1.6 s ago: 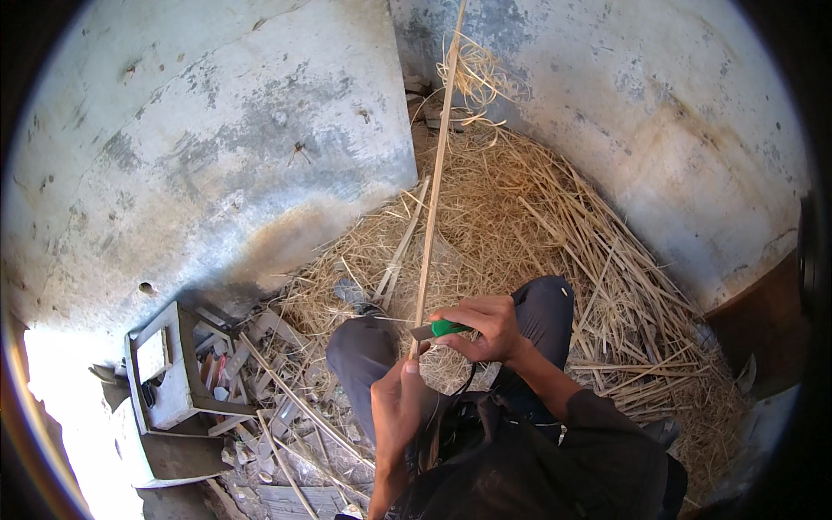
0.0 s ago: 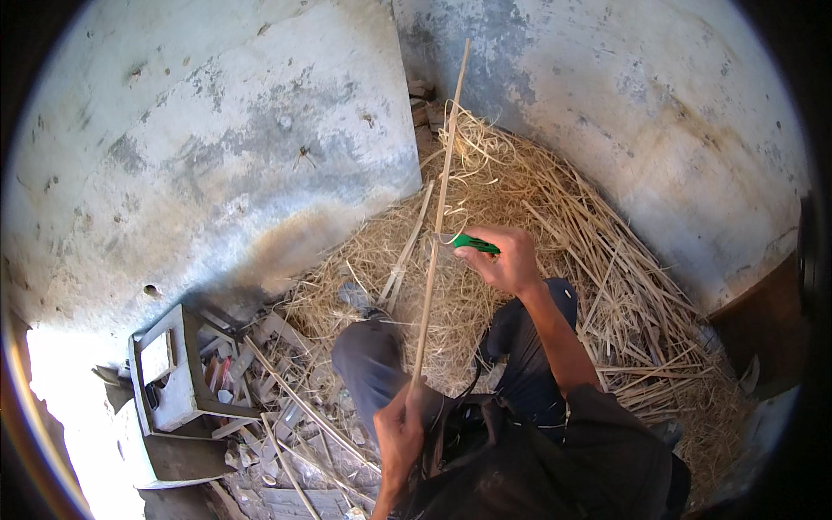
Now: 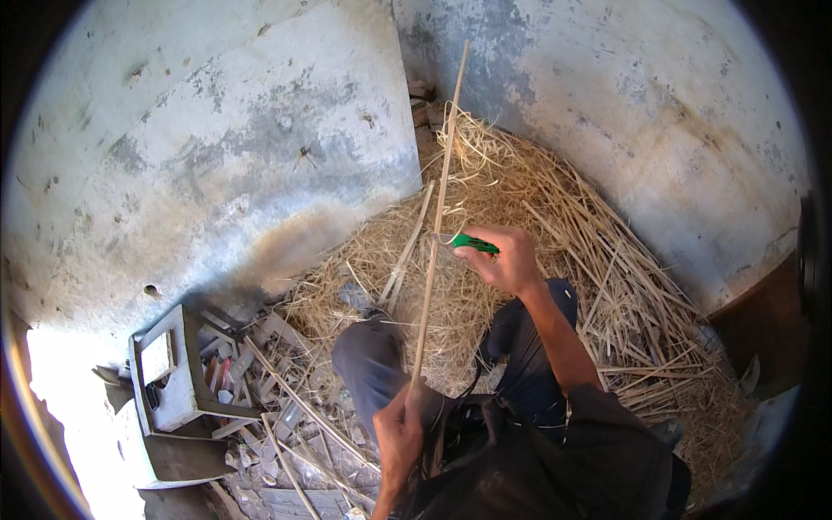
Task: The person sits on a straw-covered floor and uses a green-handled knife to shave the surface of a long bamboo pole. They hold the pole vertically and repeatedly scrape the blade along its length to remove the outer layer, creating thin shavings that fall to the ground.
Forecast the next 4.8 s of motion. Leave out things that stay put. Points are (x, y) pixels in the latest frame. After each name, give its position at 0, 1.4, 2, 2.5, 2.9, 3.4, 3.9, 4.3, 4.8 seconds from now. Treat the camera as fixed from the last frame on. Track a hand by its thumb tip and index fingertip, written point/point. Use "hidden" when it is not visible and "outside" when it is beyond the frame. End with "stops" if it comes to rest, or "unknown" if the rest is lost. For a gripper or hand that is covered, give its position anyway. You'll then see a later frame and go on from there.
long bamboo strip: (435, 240) (451, 235) (446, 223) (453, 226) (452, 225) (445, 234) (460, 257) (462, 253) (452, 224)
green-handled utility knife: (468, 242) (453, 308) (448, 336) (458, 315) (460, 303) (469, 262) (501, 194) (501, 231) (449, 327)
left hand: (413, 392)/(416, 380) (424, 382)/(413, 368) (429, 362)/(420, 339) (431, 371)/(422, 351) (428, 374)/(421, 355) (423, 390)/(414, 372) (432, 409)/(426, 394) (431, 397)/(425, 386) (432, 364)/(418, 351)
right hand: (457, 248)/(461, 236) (444, 319)/(450, 301) (438, 350)/(446, 323) (448, 328)/(455, 305) (451, 314)/(458, 293) (458, 272)/(465, 254) (488, 193)/(491, 189) (490, 226)/(489, 224) (439, 340)/(446, 319)

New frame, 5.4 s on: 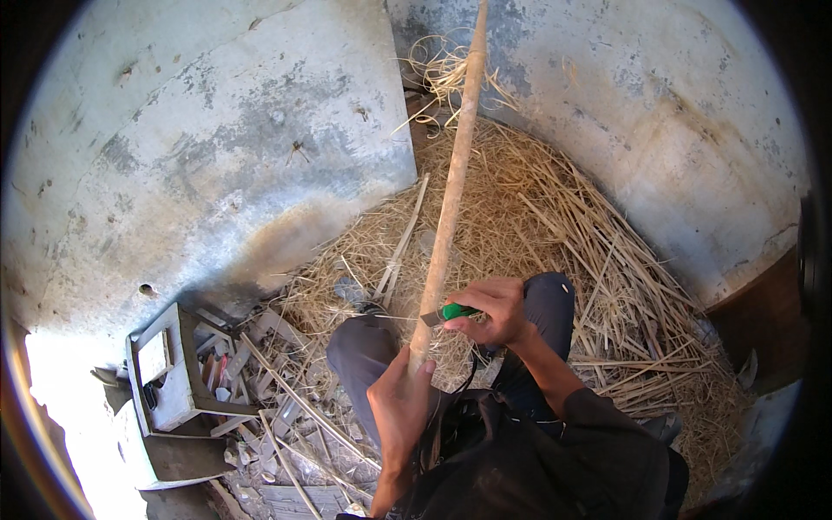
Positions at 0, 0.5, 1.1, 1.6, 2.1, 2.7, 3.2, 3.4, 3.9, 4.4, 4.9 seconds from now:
long bamboo strip: (449, 218) (454, 230) (436, 251) (428, 248) (445, 233) (443, 224) (420, 219) stops
green-handled utility knife: (451, 312) (481, 256) (480, 192) (476, 199) (468, 240) (469, 255) (473, 260) (447, 282) (439, 288) stops
left hand: (429, 363)/(413, 345) (428, 389)/(420, 374) (420, 406)/(413, 394) (398, 392)/(422, 400) (412, 373)/(436, 387) (431, 325)/(449, 331) (414, 318)/(427, 343) (415, 317)/(424, 341) (418, 315)/(428, 341) (416, 318)/(422, 335) (415, 322)/(417, 335)
right hand: (440, 326)/(450, 302) (470, 262)/(475, 247) (470, 191)/(476, 187) (462, 205)/(459, 199) (445, 244)/(466, 192) (446, 256)/(471, 194) (455, 267)/(470, 204) (435, 300)/(433, 267) (431, 303)/(431, 281) stops

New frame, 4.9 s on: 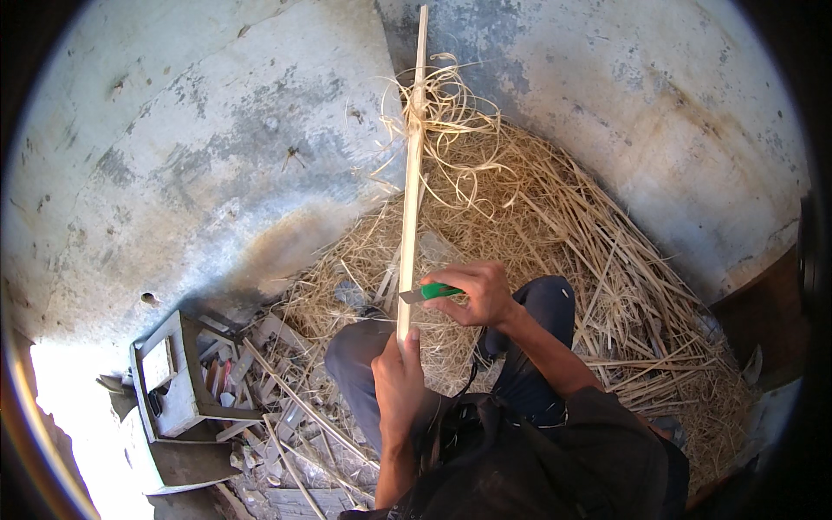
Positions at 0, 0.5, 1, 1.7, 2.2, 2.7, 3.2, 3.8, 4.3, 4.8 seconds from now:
long bamboo strip: (411, 224) (411, 226) (412, 232) (428, 248) (434, 267) (444, 271) stops
green-handled utility knife: (432, 291) (433, 285) (435, 283) (457, 248) (472, 229) (470, 243) stops
left hand: (411, 331)/(414, 343) (410, 337)/(411, 348) (411, 350)/(409, 363) (414, 378)/(413, 389) (423, 398)/(418, 403) (426, 375)/(417, 371) unknown
right hand: (426, 306)/(428, 283) (428, 299)/(432, 278) (428, 295)/(433, 272) (447, 258)/(451, 237) (461, 233)/(468, 228) (443, 248)/(431, 240) stops

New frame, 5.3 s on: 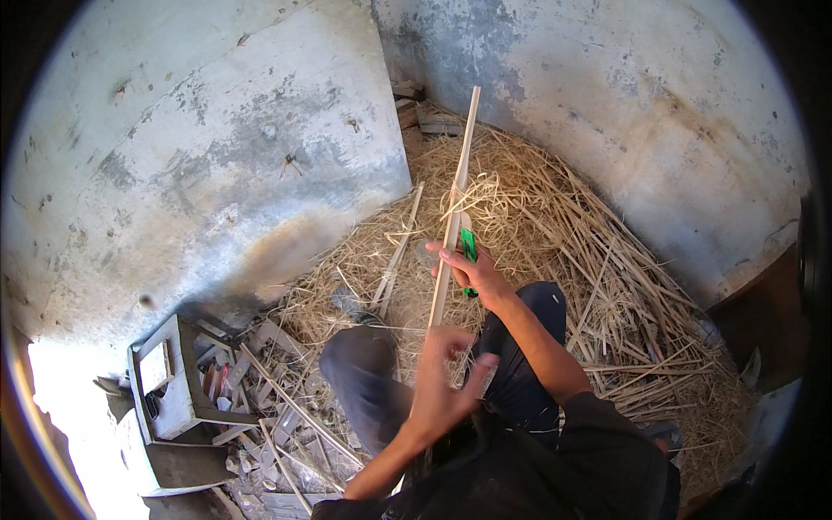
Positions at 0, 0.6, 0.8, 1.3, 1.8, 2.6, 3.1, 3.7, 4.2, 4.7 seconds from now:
long bamboo strip: (445, 269) (415, 238) (409, 227) (414, 225) (410, 225) (413, 230) (416, 233) (421, 241) (422, 248) (441, 270)
green-handled utility knife: (469, 250) (462, 255) (437, 316) (433, 316) (429, 311) (433, 294) (436, 292) (440, 280) (441, 265) (472, 209)
left hand: (492, 361)/(469, 337) (410, 359)/(420, 378) (416, 347)/(421, 362) (429, 346)/(426, 350) (410, 347)/(419, 363) (404, 362)/(416, 384) (406, 375)/(416, 393) (406, 383)/(416, 404) (409, 393)/(415, 407) (421, 410)/(425, 427)
right hand: (443, 251)/(429, 245) (462, 258)/(445, 258) (428, 328)/(430, 309) (424, 331)/(425, 300) (423, 325)/(422, 294) (427, 306)/(427, 277) (429, 304)/(427, 275) (431, 293)/(431, 267) (432, 276)/(433, 252) (458, 212)/(468, 206)

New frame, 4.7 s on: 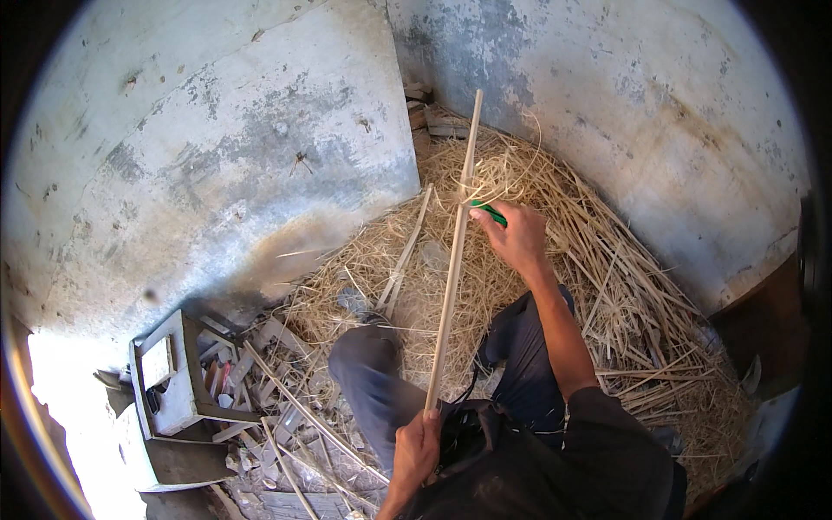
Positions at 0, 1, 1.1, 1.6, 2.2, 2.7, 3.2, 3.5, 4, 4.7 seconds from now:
long bamboo strip: (454, 270) (468, 242) (469, 241) (444, 222) (437, 215) (456, 230) (425, 217) (429, 217) (463, 235) (451, 234)
green-handled utility knife: (485, 211) (501, 244) (504, 242) (454, 322) (447, 330) (467, 302) (447, 337) (446, 335) (484, 258) (471, 279)
left hand: (431, 409)/(434, 427) (435, 389)/(440, 401) (433, 391)/(438, 403) (419, 360)/(431, 382) (416, 355)/(423, 390) (427, 377)/(432, 405) (407, 351)/(437, 350) (410, 356)/(438, 362) (428, 386)/(436, 409) (420, 390)/(428, 415)
right hand: (472, 213)/(481, 208) (465, 252)/(464, 252) (468, 249)/(467, 249) (448, 333)/(451, 312) (444, 345)/(448, 318) (462, 312)/(465, 290) (440, 349)/(441, 321) (438, 350)/(444, 319) (472, 269)/(478, 250) (461, 289)/(468, 267)

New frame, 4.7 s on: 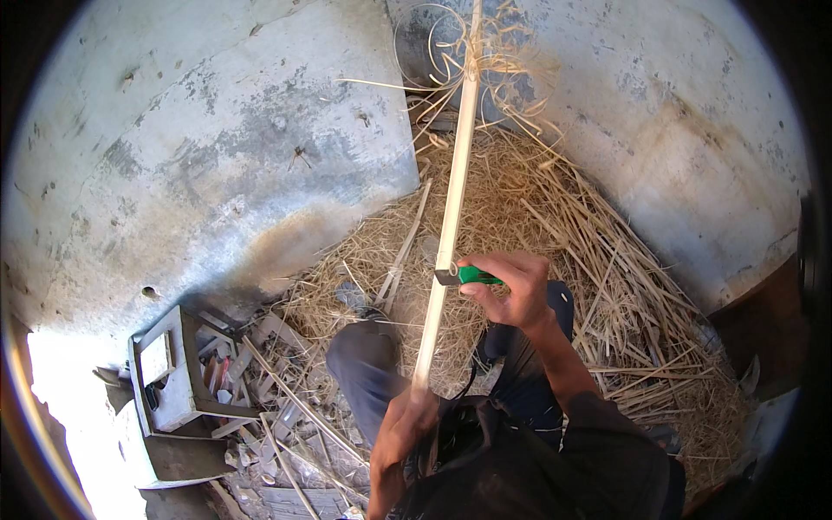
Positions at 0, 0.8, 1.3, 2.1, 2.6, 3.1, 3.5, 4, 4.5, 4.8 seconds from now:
long bamboo strip: (450, 230) (464, 251) (412, 226) (439, 225) (458, 236) (435, 219) (455, 222) (449, 232) (439, 251) (450, 266)
green-handled utility knife: (469, 276) (509, 185) (460, 287) (451, 308) (482, 273) (446, 322) (469, 289) (472, 248) (473, 205) (497, 192)
left hand: (417, 387)/(425, 412) (417, 417)/(422, 438) (397, 377)/(411, 390) (419, 372)/(428, 384) (424, 396)/(433, 414) (415, 370)/(424, 397) (421, 383)/(427, 414) (414, 398)/(421, 428) (411, 410)/(418, 437) (413, 421)/(419, 448)
right hand: (459, 286)/(466, 263) (493, 184)/(502, 182) (450, 297)/(454, 278) (441, 321)/(451, 298) (471, 281)/(474, 266) (436, 336)/(447, 311) (451, 311)/(458, 289) (459, 259)/(465, 240) (457, 210)/(463, 200) (477, 189)/(493, 199)

